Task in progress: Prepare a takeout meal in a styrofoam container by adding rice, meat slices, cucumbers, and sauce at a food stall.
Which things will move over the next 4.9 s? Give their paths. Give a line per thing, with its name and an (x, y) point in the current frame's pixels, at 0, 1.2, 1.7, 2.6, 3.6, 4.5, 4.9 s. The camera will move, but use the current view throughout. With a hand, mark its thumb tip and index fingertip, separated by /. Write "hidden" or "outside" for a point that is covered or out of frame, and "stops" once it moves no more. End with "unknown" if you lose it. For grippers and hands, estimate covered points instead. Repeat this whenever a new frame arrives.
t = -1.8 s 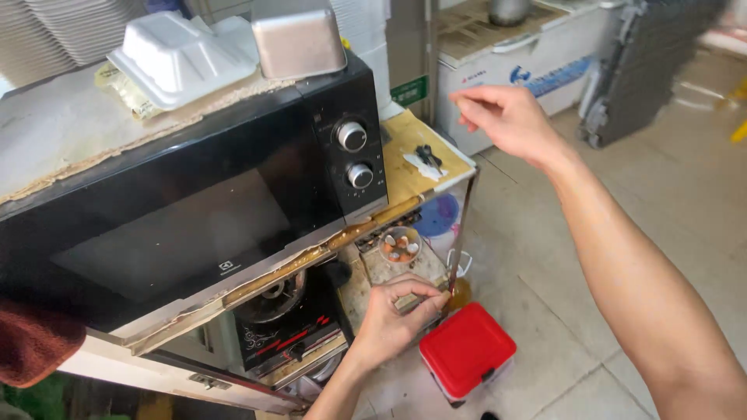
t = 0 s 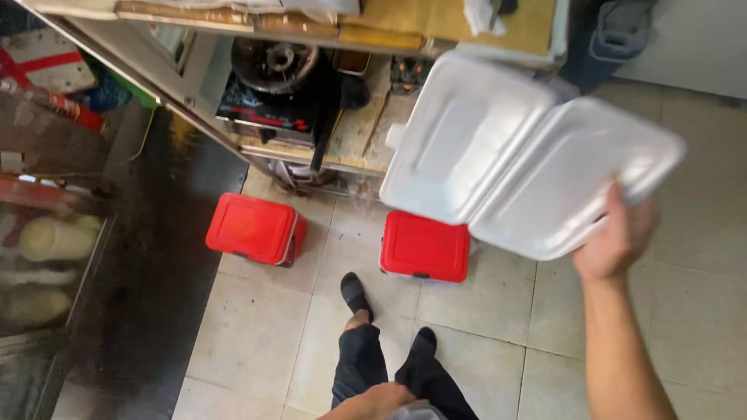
white styrofoam clamshell container: (519, 161) (328, 259) (164, 250) (200, 200) (264, 215) (267, 228) (277, 224)
red cooler lid: (425, 245) (440, 249) (349, 226) hidden (240, 207) stops
white plastic rice paddle: hidden hidden hidden (390, 233) (413, 233) stops
right hand: (608, 197)/(601, 177) (481, 255)/(504, 255) (410, 224)/(408, 221) (389, 228)/(395, 228) (410, 238)/(415, 248) (402, 226)/(403, 229) (400, 225)/(400, 226)

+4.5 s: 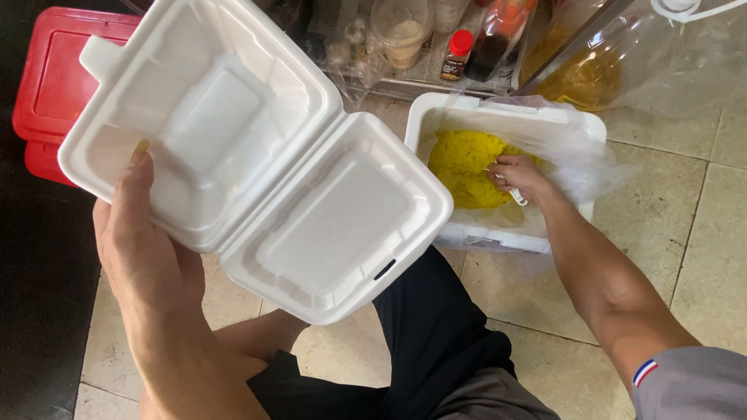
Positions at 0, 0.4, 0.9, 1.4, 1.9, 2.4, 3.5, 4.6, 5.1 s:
white styrofoam clamshell container: (271, 177) (295, 171) (358, 217) (437, 211) (460, 216) (486, 220) (433, 226) (448, 236) (424, 239)
white plastic rice paddle: (507, 187) (504, 183) (523, 202) (479, 178) (478, 192) (477, 212) (531, 170) (428, 239) (515, 135)
portion of yellow sticky rice: (469, 157) (474, 146) (488, 169) (425, 181) (433, 185) (460, 192) (400, 203) (413, 207) (368, 219)
left hand: (136, 164)/(153, 130) (182, 144)/(191, 123) (320, 163)/(328, 157) (366, 173)/(392, 164) (380, 177)/(413, 166) (404, 184)/(431, 171) (380, 193)/(386, 180) (388, 181)/(407, 174) (346, 204)/(374, 187)
right hand: (488, 168)/(491, 172) (487, 167)/(485, 168) (506, 192)/(504, 195) (487, 185)/(487, 179) (506, 197)/(491, 166) (489, 219)/(484, 196) (549, 188)/(540, 158) (480, 223)/(460, 204) (522, 155)/(520, 147)

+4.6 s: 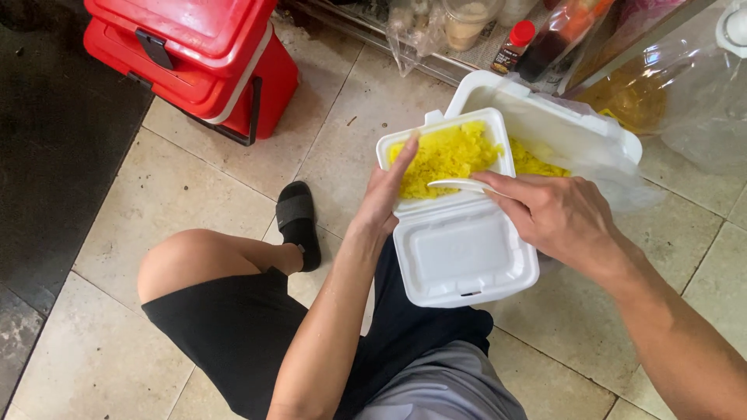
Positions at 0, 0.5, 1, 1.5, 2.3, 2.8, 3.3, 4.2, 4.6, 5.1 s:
white styrofoam clamshell container: (455, 208) (432, 204) (170, 118) (58, 67) (156, 105) (146, 171) (83, 280) hidden hidden hidden
red cooler lid: (177, 12) (177, 12) (177, 12) outside (446, 138) (497, 157) (408, 184) hidden hidden hidden
white plastic rice paddle: (462, 184) (555, 110) (388, 100) (388, 100) hidden hidden hidden hidden hidden hidden
portion of yellow sticky rice: (444, 159) (409, 162) (87, 64) outside (91, 68) (87, 139) (55, 266) hidden hidden hidden
left hand: (410, 140)/(426, 139) (364, 153)/(391, 145) outside/(16, 67) outside outside/(29, 61) outside/(39, 122) outside/(37, 243) unknown
right hand: (495, 196)/(480, 173) (544, 142)/(543, 134) (232, 42)/(250, 31) (261, 15)/(243, 32) (513, 169)/(527, 143) (473, 216)/(491, 185) (359, 210)/(361, 181) outside unknown

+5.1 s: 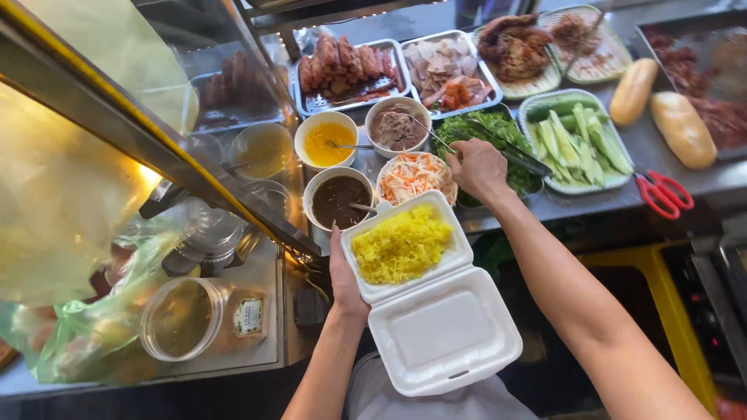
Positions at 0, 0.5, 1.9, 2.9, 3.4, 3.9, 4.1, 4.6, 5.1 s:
white styrofoam clamshell container: (423, 288) (409, 263) (388, 215) (383, 188) (398, 247) (383, 309) (379, 341) (474, 388) (556, 408)
portion of yellow sticky rice: (402, 244) (365, 242) (349, 206) (351, 178) (368, 222) (360, 281) (359, 304) (436, 326) (532, 346)
long metal spoon: (430, 132) (404, 108) (418, 90) (439, 181) (468, 218) (420, 290) (389, 337) outside outside
scoop of brown pâté: hidden hidden (376, 114) (427, 140) (464, 176) (438, 234) (421, 271) (446, 318) (552, 355)
left hand: (336, 226)/(376, 214) (303, 264)/(336, 232) (292, 237)/(320, 204) (297, 189)/(341, 155) (314, 221)/(349, 196) (310, 273)/(353, 254) (311, 285)/(355, 269) (371, 297)/(429, 294) (460, 309)/(514, 310)
right hand: (446, 159)/(451, 151) (409, 121)/(411, 116) (442, 81)/(431, 93) (472, 224)/(474, 222) (493, 239)/(498, 230) unknown

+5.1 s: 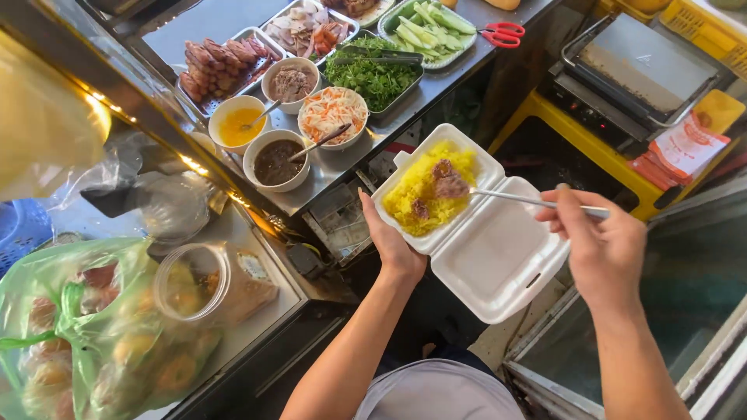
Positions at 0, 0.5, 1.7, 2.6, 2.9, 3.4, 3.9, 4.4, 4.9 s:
white styrofoam clamshell container: (469, 219) (504, 171) (427, 75) (364, 181) (371, 102) outside (435, 32) (421, 14) outside
portion of yellow sticky rice: (430, 188) (469, 138) (388, 72) (318, 186) (328, 106) (431, 8) (448, 58) (437, 38) (475, 19)
long metal spoon: (519, 198) (544, 90) (459, 23) (290, 90) (290, 78) (291, 58) stops
scoop of brown pâté: (446, 184) (479, 130) (386, 66) (320, 185) (328, 103) (430, 6) (443, 58) (434, 38) (477, 16)
left hand: (362, 194)/(405, 172) (399, 133)/(440, 119) (342, 109)/(358, 83) (277, 228)/(286, 198) (291, 129)/(295, 109) (377, 25)/outside (406, 64)/(420, 52) (402, 49)/(409, 33) (445, 31)/(458, 24)
right hand: (560, 193)/(542, 196) (592, 112)/(580, 110) (501, 27)/(493, 20) (304, 96)/(295, 91) (420, 87)/(399, 86) outside outside/(486, 1) outside outside

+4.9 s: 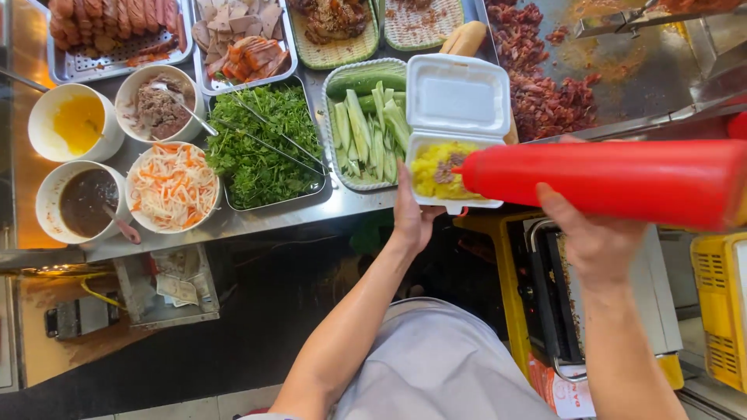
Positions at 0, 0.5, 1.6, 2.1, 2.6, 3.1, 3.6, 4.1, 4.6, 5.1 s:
white styrofoam clamshell container: (456, 135) (479, 153) (456, 144) (441, 134) (427, 125) (386, 126) (311, 138) (345, 154) (351, 196) (452, 168)
portion of yellow sticky rice: (444, 170) (463, 188) (442, 178) (437, 170) (433, 163) (397, 165) (325, 178) (355, 195) (356, 232) (449, 203)
scoop of brown pâté: (448, 169) (473, 185) (439, 172) (435, 165) (431, 159) (396, 160) (323, 174) (352, 192) (354, 228) (452, 200)
red squeeze bottle: (607, 181) (595, 241) (609, 209) (605, 155) (685, 140) stops
red-handled scissors: (446, 195) (446, 195) (446, 195) (446, 195) (446, 195) (446, 195) (423, 174) (475, 184) (442, 113) (525, 197)
left hand: (399, 167)/(431, 157) (417, 177)/(451, 173) (403, 161)/(435, 153) unknown
right hand: (544, 190)/(601, 152) (546, 230)/(598, 199) (622, 206)/(581, 196) (606, 162)/(584, 144) (549, 191)/(538, 184) (378, 239)/(379, 237) (431, 196)/(437, 179) (453, 220)/(468, 191) (437, 134)/(461, 125) (501, 204)/(518, 198)

